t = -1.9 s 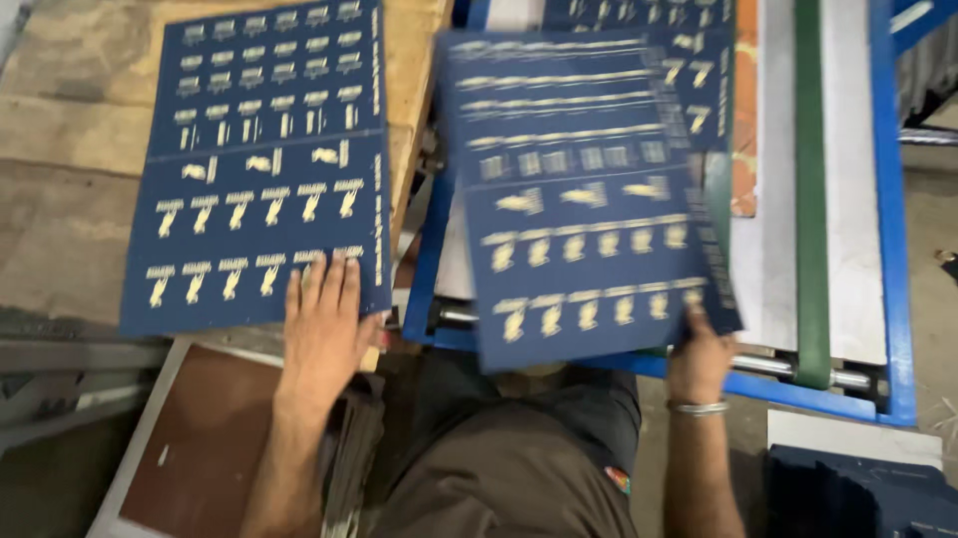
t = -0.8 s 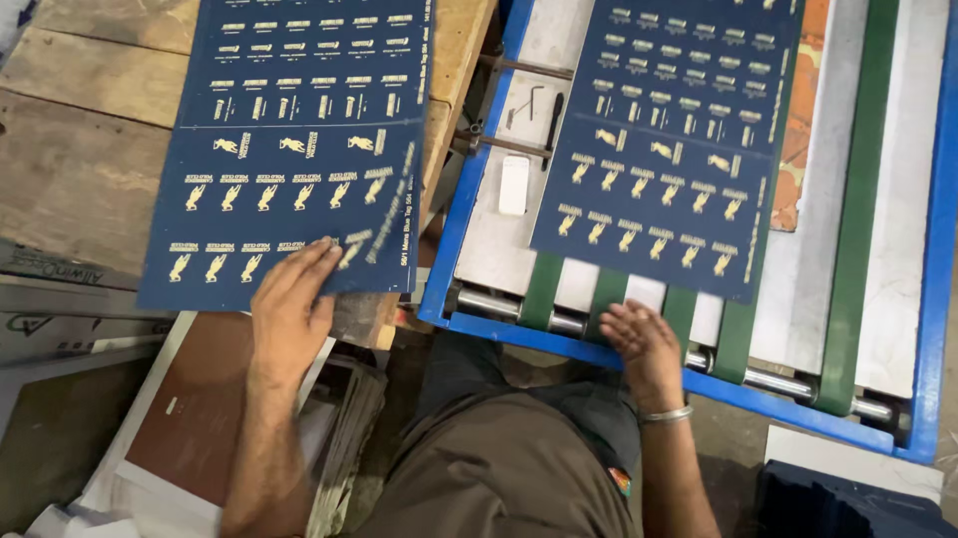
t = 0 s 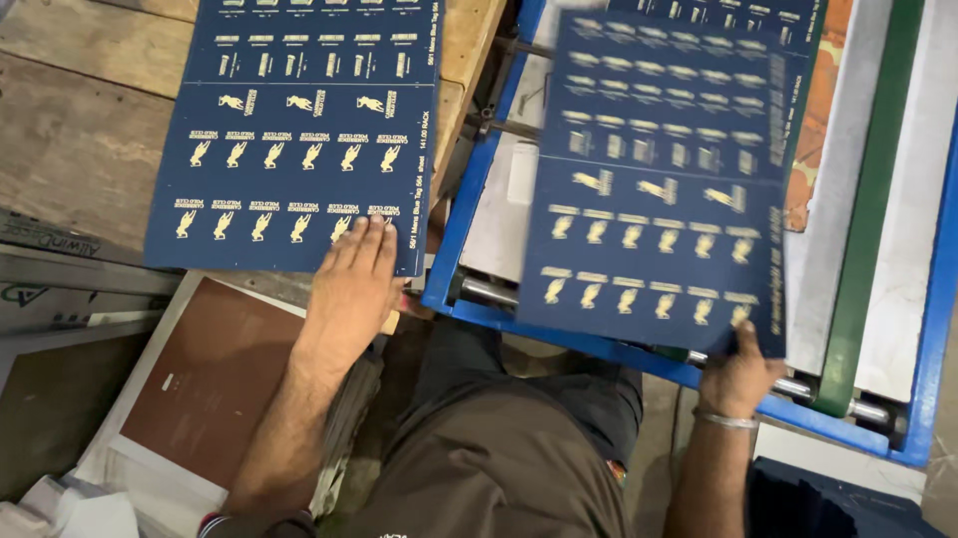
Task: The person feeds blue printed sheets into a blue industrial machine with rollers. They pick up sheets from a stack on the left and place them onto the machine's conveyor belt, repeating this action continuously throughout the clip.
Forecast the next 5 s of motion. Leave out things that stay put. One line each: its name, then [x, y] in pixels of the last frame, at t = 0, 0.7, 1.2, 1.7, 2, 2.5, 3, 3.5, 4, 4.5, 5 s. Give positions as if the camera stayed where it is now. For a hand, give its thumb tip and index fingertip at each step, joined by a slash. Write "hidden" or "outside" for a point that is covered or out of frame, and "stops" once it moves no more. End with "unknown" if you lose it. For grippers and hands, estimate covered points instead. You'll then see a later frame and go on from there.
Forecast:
blue printed sheet: [659, 176] [673, 213] [705, 30] [705, 30] [705, 30] [705, 30] [705, 30] hidden hidden hidden hidden
blue printed sheet: [304, 102] [304, 102] [318, 110] [418, 158] [610, 174] [652, 245] [669, 199] [698, 97] stops
blue printed sheet: hidden hidden hidden [307, 113] [307, 113] [307, 113] [307, 113] [335, 124] [544, 167] [664, 222] [656, 208]
left hand: [402, 280]/[388, 228] [389, 298]/[395, 252] [339, 279]/[347, 234] [528, 361]/[526, 298] [414, 282]/[399, 233] [397, 282]/[406, 242] [399, 287]/[407, 247] [399, 272]/[408, 239] [450, 295]/[429, 242] [391, 283]/[398, 238] [392, 283]/[402, 242]
right hand: [742, 321]/[760, 307] [722, 365]/[735, 354] [661, 323]/[651, 313] [558, 326]/[556, 290] [713, 315]/[736, 298] [709, 398]/[730, 385] [720, 333]/[728, 324] [611, 315]/[597, 296] [667, 303]/[678, 281] [728, 372]/[745, 360] [724, 357]/[735, 345]

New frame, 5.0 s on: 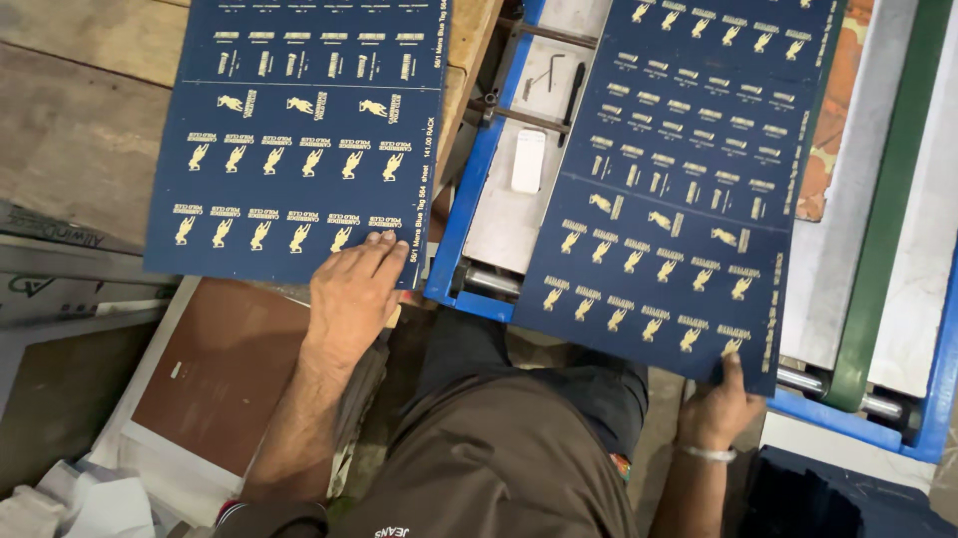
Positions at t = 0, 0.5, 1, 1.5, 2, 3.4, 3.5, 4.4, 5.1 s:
blue printed sheet: [666, 212] [682, 120] [682, 120] [682, 120] [682, 120] hidden hidden hidden hidden
blue printed sheet: [302, 108] [291, 121] [502, 153] [684, 210] [656, 224] [717, 5] [717, 5] [717, 5] hidden
blue printed sheet: hidden [266, 111] [266, 111] [266, 111] [266, 111] [610, 171] [654, 182] [674, 193] [703, 78]
blue printed sheet: hidden hidden hidden hidden hidden [285, 97] [285, 97] [285, 97] [389, 135]
left hand: [393, 285]/[402, 244] [358, 265]/[364, 234] [498, 329]/[485, 268] [392, 265]/[388, 230] [389, 270]/[394, 239] [391, 263]/[386, 213] [388, 257]/[387, 214] [396, 280]/[395, 231] [506, 315]/[505, 271]
right hand: [733, 355]/[745, 341] [633, 319]/[621, 303] [631, 298]/[636, 279] [750, 352]/[762, 339] [717, 374]/[734, 360] [726, 309]/[746, 289] [750, 322]/[767, 314] [742, 331]/[745, 329] [549, 325]/[539, 284]

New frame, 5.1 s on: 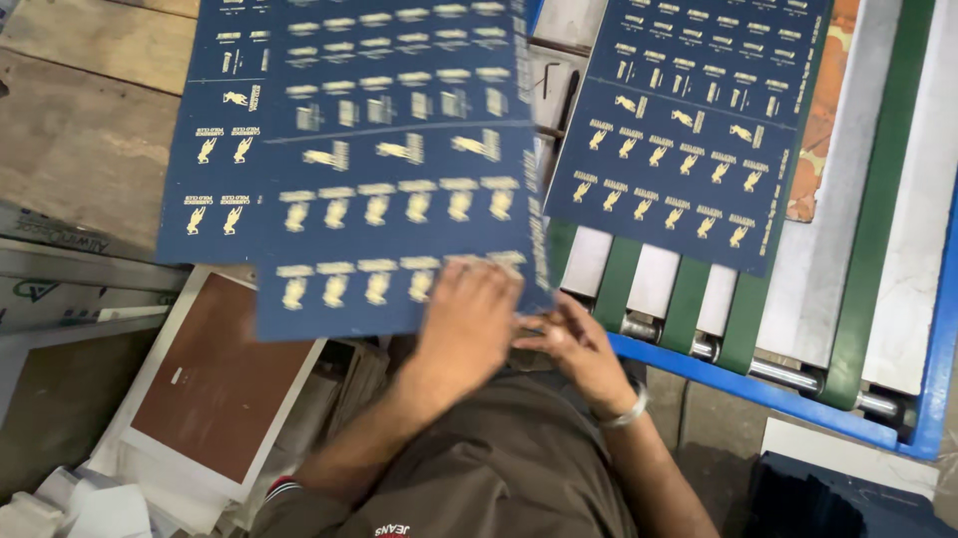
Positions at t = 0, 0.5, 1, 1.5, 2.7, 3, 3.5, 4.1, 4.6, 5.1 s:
blue printed sheet: [401, 142] [607, 176] [651, 239] [665, 189] [682, 41] [682, 41] [682, 41] hidden hidden hidden
blue printed sheet: [222, 120] [222, 120] [222, 120] [222, 120] [614, 176] [666, 214] [655, 203] [685, 9] stops
blue printed sheet: hidden hidden hidden hidden [299, 104] [299, 104] [299, 104] [307, 102] [493, 153] [688, 208]
left hand: [510, 320]/[510, 277] [407, 267]/[391, 217] [395, 268]/[396, 228] [396, 275]/[400, 235] [394, 260]/[391, 214] [393, 253]/[397, 221] [397, 264]/[404, 231] [351, 246]/[355, 213] [490, 320]/[476, 264] [390, 247]/[394, 213]
right hand: [552, 330]/[543, 290] [724, 318]/[737, 305] [728, 397]/[743, 381] [741, 330]/[744, 321] [727, 320]/[742, 305] [749, 366]/[763, 352] [729, 364]/[742, 350] [633, 314]/[621, 299] [621, 294]/[626, 276] [756, 358]/[766, 346]

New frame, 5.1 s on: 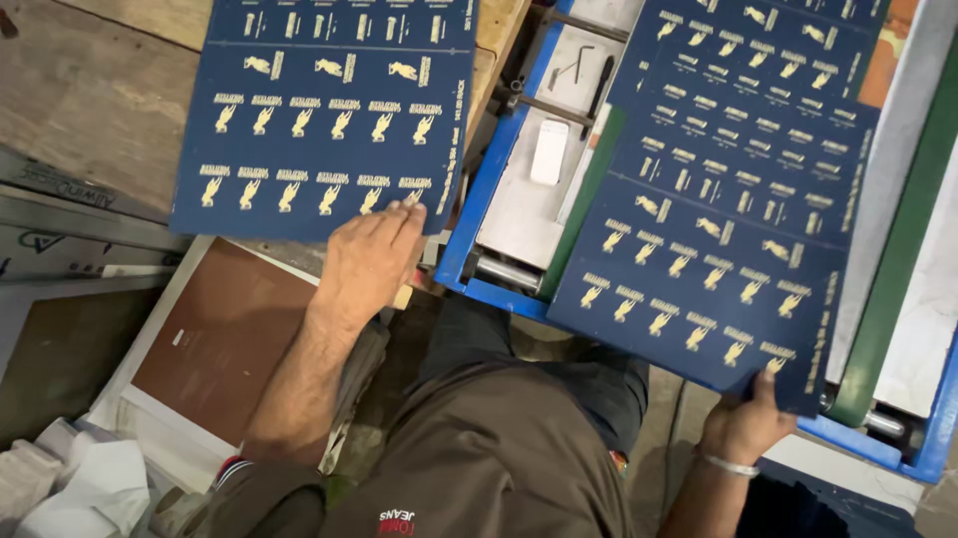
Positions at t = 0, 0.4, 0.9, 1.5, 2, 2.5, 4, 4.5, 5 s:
blue printed sheet: [716, 217] [677, 243] [704, 167] [761, 19] [761, 19] [761, 19] hidden hidden hidden
blue printed sheet: [329, 82] [329, 82] [329, 82] [461, 132] [693, 186] [682, 245] [789, 30] stops
blue printed sheet: hidden hidden hidden [326, 70] [326, 70] [326, 70] [644, 160] [683, 232] [712, 183]
left hand: [409, 238]/[416, 204] [415, 244]/[423, 218] [419, 258]/[425, 221] [549, 343]/[555, 296] [406, 240]/[420, 192] [415, 245]/[426, 212] [439, 244]/[429, 193] [418, 249]/[430, 206] [424, 255]/[437, 211]
right hand: [770, 373]/[781, 362] [718, 393]/[731, 383] [725, 315]/[718, 314] [568, 305]/[561, 281] [763, 340]/[779, 328] [727, 403]/[739, 389] [730, 317]/[752, 299] [730, 392]/[749, 380] [751, 334]/[759, 323]

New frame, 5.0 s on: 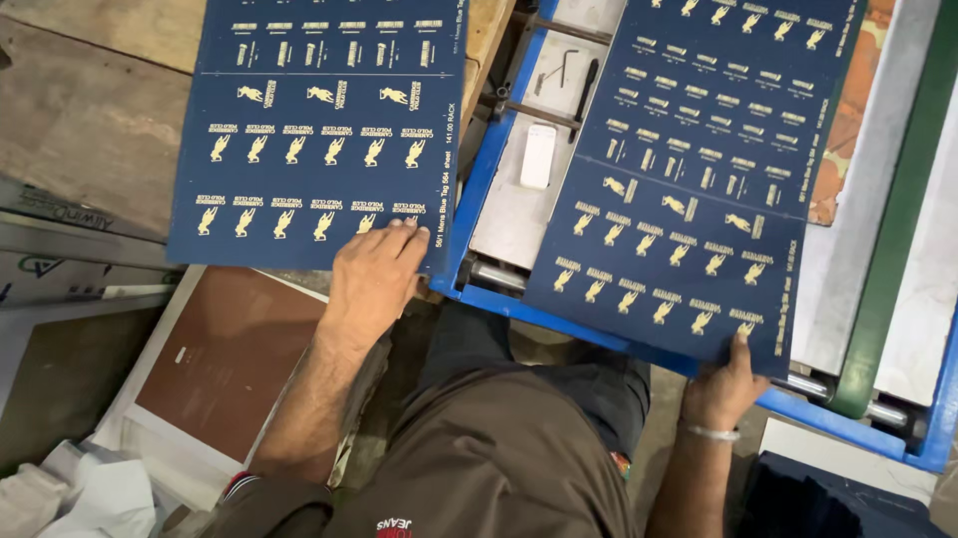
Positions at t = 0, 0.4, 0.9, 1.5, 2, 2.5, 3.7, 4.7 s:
blue printed sheet: [681, 194] [692, 117] [692, 117] [692, 117] [692, 117] hidden hidden hidden
blue printed sheet: [319, 97] [309, 100] [491, 155] [678, 224] [664, 218] [688, 144] [688, 144] hidden
blue printed sheet: hidden [314, 101] [314, 101] [314, 101] [314, 101] [298, 97] [676, 217] [722, 0]
blue printed sheet: hidden hidden hidden hidden hidden [411, 225] [411, 225] [302, 91]
left hand: [412, 273]/[423, 229] [363, 248]/[370, 212] [508, 328]/[499, 266] [399, 260]/[409, 223] [402, 264]/[410, 231] [353, 242]/[358, 206] [402, 243]/[408, 215] [357, 239]/[365, 206]
right hand: [740, 335]/[748, 324] [652, 316]/[638, 300] [628, 304]/[630, 287] [751, 383]/[764, 369] [744, 370]/[754, 355] [662, 316]/[652, 303] [752, 376]/[763, 362] [668, 314]/[655, 301]

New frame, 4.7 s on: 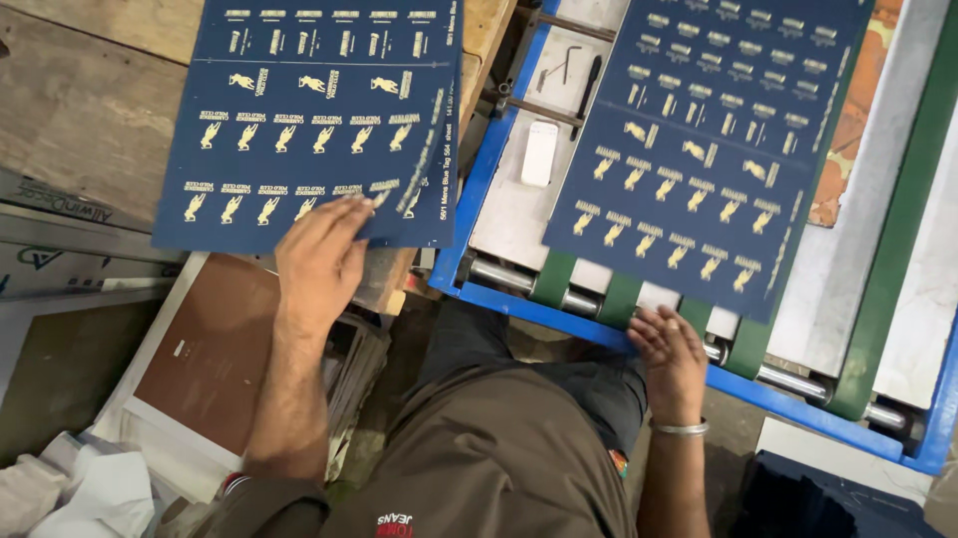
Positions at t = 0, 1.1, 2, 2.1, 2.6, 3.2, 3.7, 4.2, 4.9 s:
blue printed sheet: [314, 90] [685, 216] [676, 156] [664, 122] [664, 122] [664, 122] [664, 122] [664, 122] hidden
blue printed sheet: [419, 221] [419, 221] [320, 89] [308, 88] [452, 110] [604, 163] [684, 232] [702, 144] [721, 73]
blue printed sheet: hidden hidden hidden [338, 80] [338, 80] [338, 80] [338, 80] [338, 80] [454, 122]
left hand: [364, 239]/[373, 205] [412, 247]/[420, 206] [405, 252]/[410, 215] [373, 228]/[377, 192] [548, 340]/[548, 284] [465, 265]/[459, 212] [423, 241]/[436, 206] [430, 252]/[434, 209] [530, 319]/[540, 271]
right hand: [675, 321]/[662, 308] [766, 376]/[777, 362] [694, 322]/[689, 311] [670, 321]/[659, 305] [587, 295]/[570, 279] [719, 311]/[729, 296] [742, 400]/[749, 390] [751, 288]/[738, 287] [561, 299]/[550, 282]

